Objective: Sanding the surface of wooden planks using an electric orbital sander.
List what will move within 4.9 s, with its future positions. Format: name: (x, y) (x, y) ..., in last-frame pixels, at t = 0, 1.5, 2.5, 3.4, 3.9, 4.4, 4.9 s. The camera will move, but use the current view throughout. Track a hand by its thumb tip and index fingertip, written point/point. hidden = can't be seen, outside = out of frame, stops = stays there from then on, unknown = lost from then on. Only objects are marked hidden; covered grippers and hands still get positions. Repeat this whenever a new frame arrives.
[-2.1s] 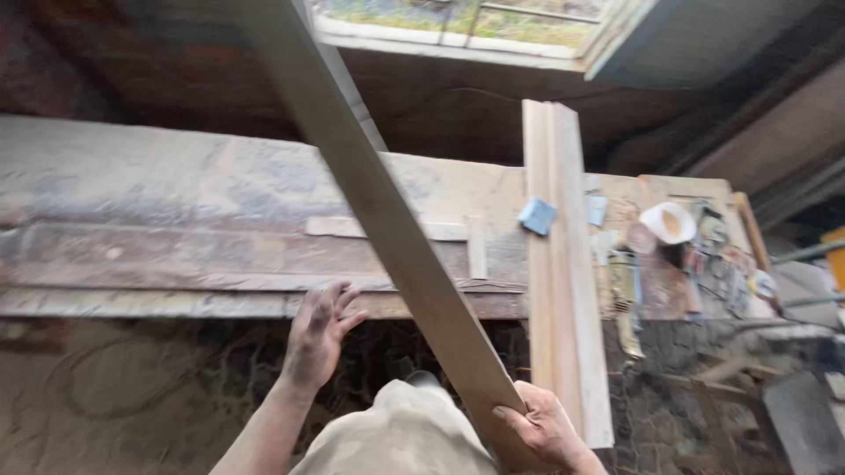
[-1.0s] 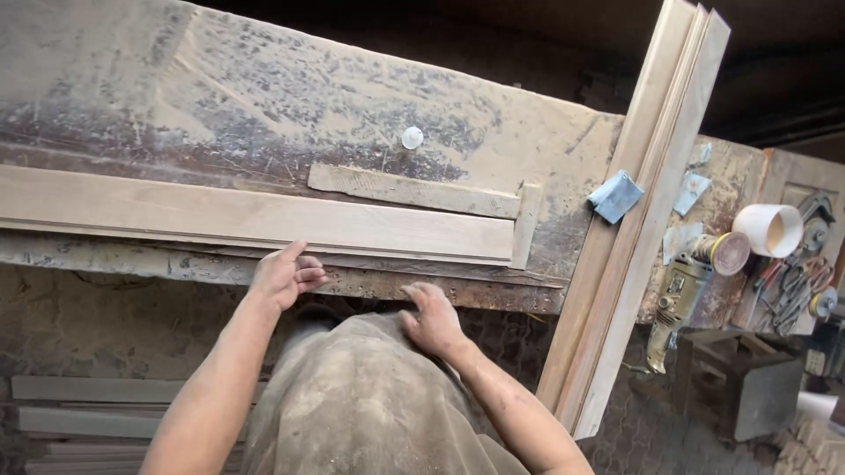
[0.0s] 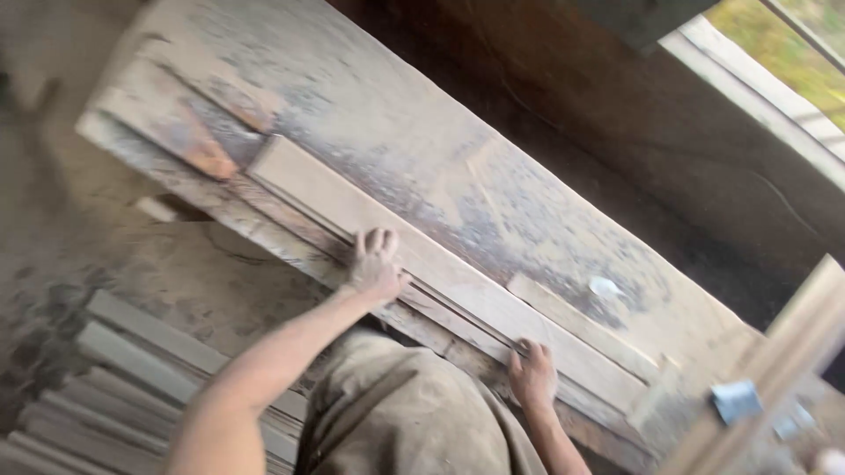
pale wooden plank: (442, 274) (468, 279) stops
electric sander with yellow disc: hidden outside outside (514, 422) (574, 380) (593, 385) (596, 385)
left hand: (408, 272)/(394, 263) (416, 449)/(384, 433) outside/(384, 473) (427, 462)/(425, 453) (519, 424)/(487, 418) (520, 416)/(497, 411) (503, 410)/(485, 401)
right hand: (514, 355)/(523, 340) (717, 470)/outside outside (475, 436)/(464, 402) (553, 391)/(535, 372) (563, 388)/(550, 370) (563, 390)/(550, 366)

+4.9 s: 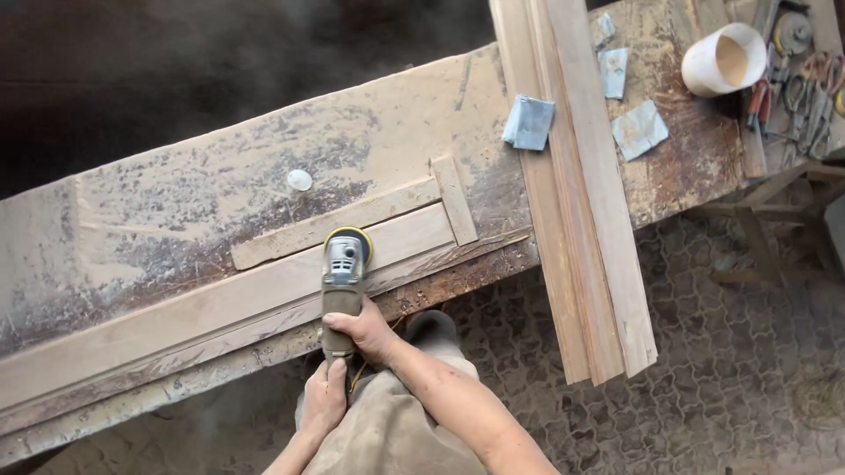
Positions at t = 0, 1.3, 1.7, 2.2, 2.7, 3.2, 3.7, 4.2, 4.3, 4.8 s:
electric sander with yellow disc: (342, 293) (421, 278) (330, 317) (422, 276) (321, 321) (141, 419) (302, 343) (415, 287) (385, 293) (197, 378)
left hand: (343, 363)/(347, 361) (399, 340)/(393, 346) (332, 386)/(335, 388) (405, 336)/(394, 341) (298, 390)/(300, 396) (173, 470)/(208, 473) (301, 412)/(311, 420) (386, 355)/(381, 357) (363, 364)/(363, 365) (196, 448)/(220, 453)
right hand: (333, 318)/(335, 300) (401, 297)/(402, 285) (309, 354)/(317, 327) (407, 291)/(409, 281) (314, 344)/(317, 334) (115, 457)/(141, 423) (287, 375)/(287, 359) (422, 290)/(415, 281) (392, 302)/(385, 291) (207, 400)/(211, 387)

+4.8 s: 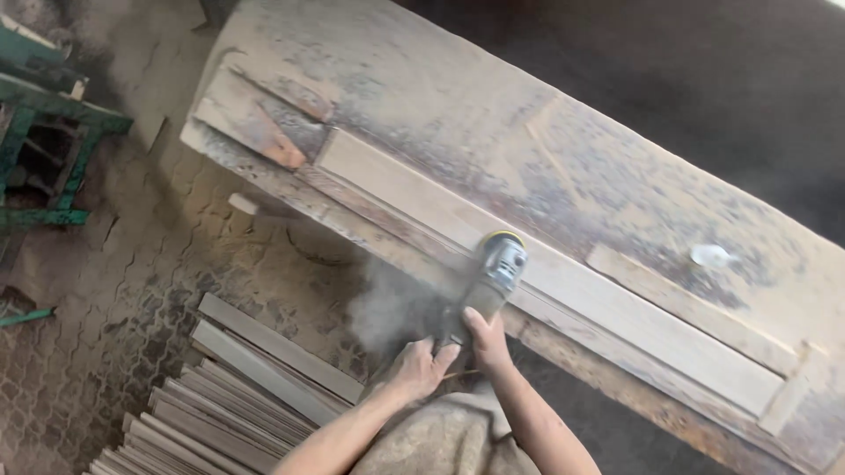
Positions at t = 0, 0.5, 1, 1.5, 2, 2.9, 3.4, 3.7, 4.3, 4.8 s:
electric sander with yellow disc: (485, 296) (337, 218) (414, 275) (371, 235) (382, 257) (687, 418) (453, 273) (331, 215) (472, 291) (706, 418)
left hand: (456, 348)/(440, 358) (330, 274)/(338, 296) (392, 336)/(393, 349) (366, 298)/(363, 319) (357, 319)/(357, 340) (665, 454)/(610, 436) (429, 331)/(419, 347) (324, 270)/(332, 303) (441, 344)/(431, 363) (699, 469)/(642, 454)
right hand: (470, 314)/(467, 303) (318, 238)/(328, 227) (394, 293)/(395, 286) (345, 258)/(355, 248) (362, 279)/(371, 265) (659, 419)/(651, 404) (432, 296)/(436, 280) (311, 237)/(319, 223) (459, 310)/(463, 291) (674, 416)/(660, 399)

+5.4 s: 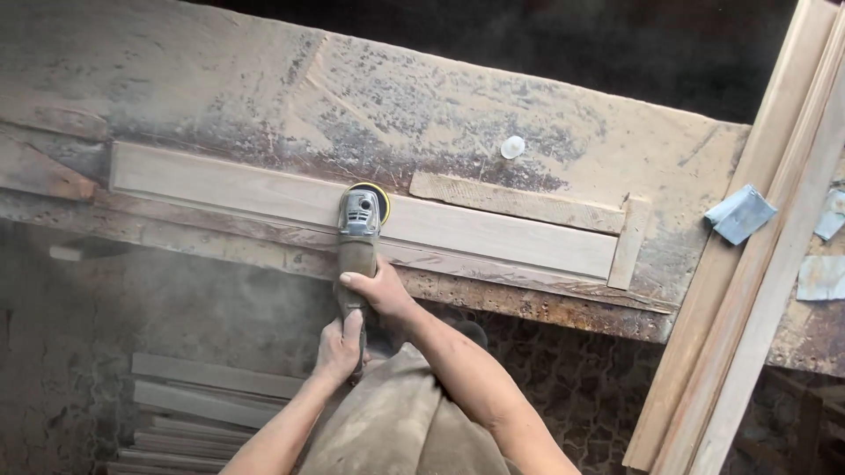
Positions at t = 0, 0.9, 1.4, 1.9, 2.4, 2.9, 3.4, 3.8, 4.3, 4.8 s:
electric sander with yellow disc: (358, 257) (164, 206) (224, 214) (338, 233) (132, 210) (305, 263) (542, 312) (687, 403) (710, 293) (729, 247)
left hand: (362, 312)/(365, 336) (178, 255)/(198, 293) (227, 275)/(236, 307) (304, 291)/(308, 309) (141, 271)/(173, 289) (293, 330)/(305, 335) (516, 368)/(495, 377) outside/(601, 455) (451, 412)/(443, 408) unknown
right hand: (345, 282)/(352, 261) (135, 228)/(152, 216) (196, 239)/(212, 227) (322, 257)/(328, 251) (108, 241)/(128, 225) (282, 291)/(289, 283) (533, 329)/(517, 320) (667, 436)/(634, 384) (672, 303)/(688, 299) (689, 256)/(743, 248)

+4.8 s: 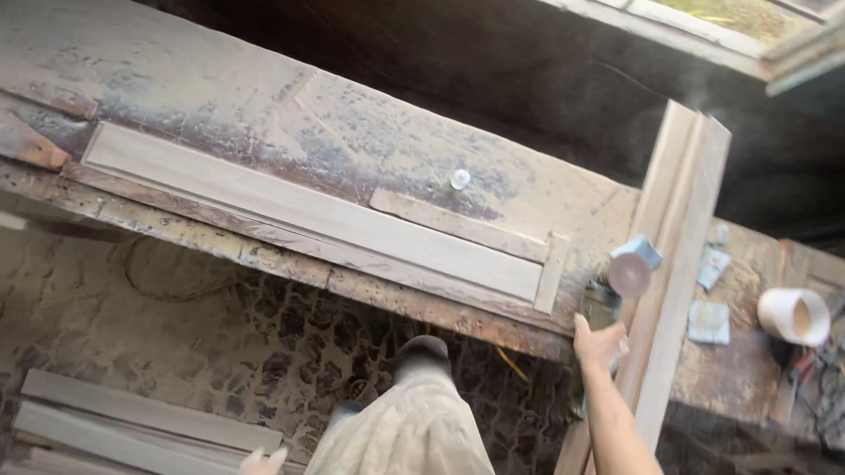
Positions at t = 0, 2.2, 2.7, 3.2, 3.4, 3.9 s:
pale wooden plank: (323, 218) outside outside outside outside outside
right hand: (576, 317)/(614, 316) outside outside outside outside outside

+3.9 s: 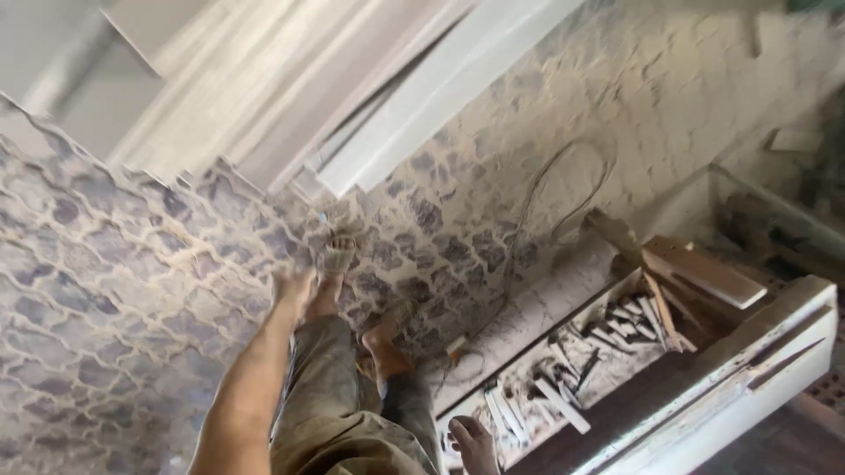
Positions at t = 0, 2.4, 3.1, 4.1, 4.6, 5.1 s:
right hand: (454, 422)/(451, 423) (704, 167)/(691, 173) (456, 311)/(444, 298) outside outside unknown

